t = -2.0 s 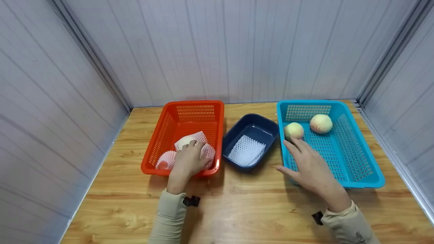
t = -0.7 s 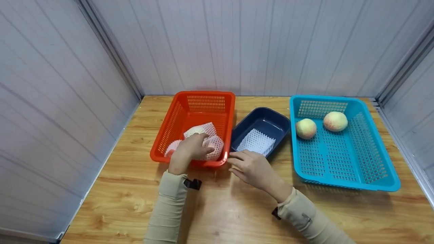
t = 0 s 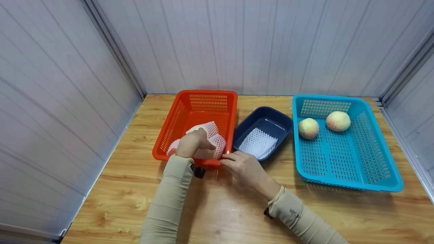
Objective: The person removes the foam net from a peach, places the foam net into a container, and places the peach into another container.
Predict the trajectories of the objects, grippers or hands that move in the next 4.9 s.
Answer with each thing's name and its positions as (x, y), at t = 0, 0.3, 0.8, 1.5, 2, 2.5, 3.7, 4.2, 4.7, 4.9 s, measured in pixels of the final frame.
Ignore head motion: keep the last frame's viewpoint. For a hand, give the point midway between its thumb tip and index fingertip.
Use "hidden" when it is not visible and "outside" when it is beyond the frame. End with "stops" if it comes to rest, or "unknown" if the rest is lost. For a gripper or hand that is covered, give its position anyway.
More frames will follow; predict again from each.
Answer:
yellow-pink peach: (214, 146) (214, 147) (215, 146) (215, 145) (214, 142) (217, 138) (246, 158) (255, 168) (260, 178) (261, 179)
white foam net: (216, 145) (217, 145) (218, 144) (218, 143) (217, 140) (220, 136) (250, 158) (259, 167) (264, 178) (265, 179)
left hand: (208, 144) (210, 146) (211, 144) (212, 144) (212, 137) (217, 136) (243, 158) (249, 168) (254, 177) (255, 178)
right hand: (220, 162) (220, 162) (221, 163) (220, 163) (220, 165) (221, 167) (256, 180) (278, 175) (281, 179) (284, 180)

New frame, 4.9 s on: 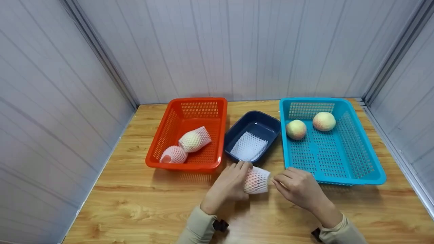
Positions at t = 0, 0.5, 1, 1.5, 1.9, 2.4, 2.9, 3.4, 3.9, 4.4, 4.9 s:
left hand: (246, 180) (249, 181) (249, 180) (249, 177) (239, 174) (233, 176) (243, 170) (251, 175) (248, 177) (247, 179) (250, 181)
right hand: (273, 179) (274, 180) (273, 181) (272, 183) (273, 185) (271, 189) (272, 186) (271, 189) (271, 188) (270, 185) (267, 186)

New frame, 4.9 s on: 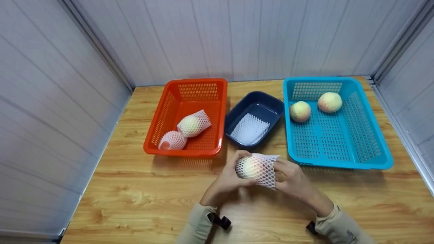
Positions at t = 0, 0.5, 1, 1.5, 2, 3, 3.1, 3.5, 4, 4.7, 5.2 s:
yellow-pink peach: (252, 169) (257, 171) (261, 169) (262, 170) (261, 169) (270, 173) (273, 174) (283, 176) (290, 174) (302, 172) (305, 167)
left hand: (251, 167) (257, 170) (252, 162) (247, 160) (247, 160) (246, 161) (247, 161) (246, 161) (243, 159) stops
right hand: (269, 171) (266, 176) (265, 173) (264, 173) (265, 174) (277, 177) (278, 178) (283, 178) (289, 178) (301, 176) (305, 171)

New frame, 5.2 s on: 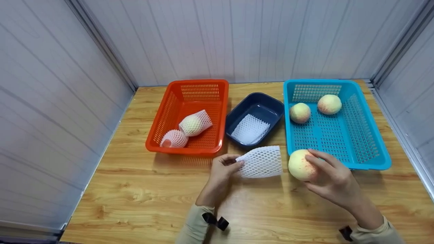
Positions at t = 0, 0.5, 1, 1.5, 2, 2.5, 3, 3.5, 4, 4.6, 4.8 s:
white foam net: (260, 163) (261, 143) (258, 119) (253, 106) (256, 111) (256, 123) (258, 124) (256, 125) stops
left hand: (241, 159) (239, 148) (239, 130) (240, 117) (246, 118) (247, 128) (248, 131) (256, 132) (261, 139) stops

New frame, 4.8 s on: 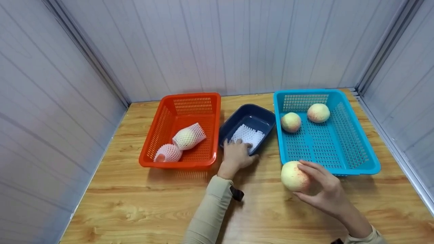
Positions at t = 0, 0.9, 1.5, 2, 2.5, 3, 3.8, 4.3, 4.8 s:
yellow-pink peach: (296, 176) (314, 131) (314, 116) (307, 106) (300, 105) stops
left hand: (253, 150) (252, 146) (251, 151) (254, 155) (255, 155) (255, 156) (252, 155) (240, 141) (217, 121)
right hand: (294, 178) (311, 130) (308, 114) (303, 103) (297, 103) (297, 101) (288, 98) (283, 132) (270, 158)

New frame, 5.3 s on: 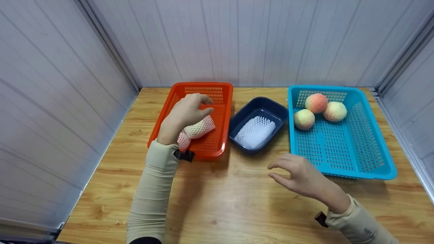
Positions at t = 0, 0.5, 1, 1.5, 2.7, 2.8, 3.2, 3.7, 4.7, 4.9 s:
peach wrapped in foam net: (198, 127) (198, 127) (198, 127) (198, 127) (202, 125) (202, 125) (203, 122) (207, 116) (219, 125) (223, 131)
left hand: (211, 107) (202, 110) (196, 113) (196, 114) (200, 127) (201, 128) (201, 125) (205, 117) (219, 125) (224, 131)
right hand: (266, 171) (227, 167) (216, 156) (216, 153) (215, 153) (216, 154) (216, 155) (218, 158) (225, 165) (236, 171)

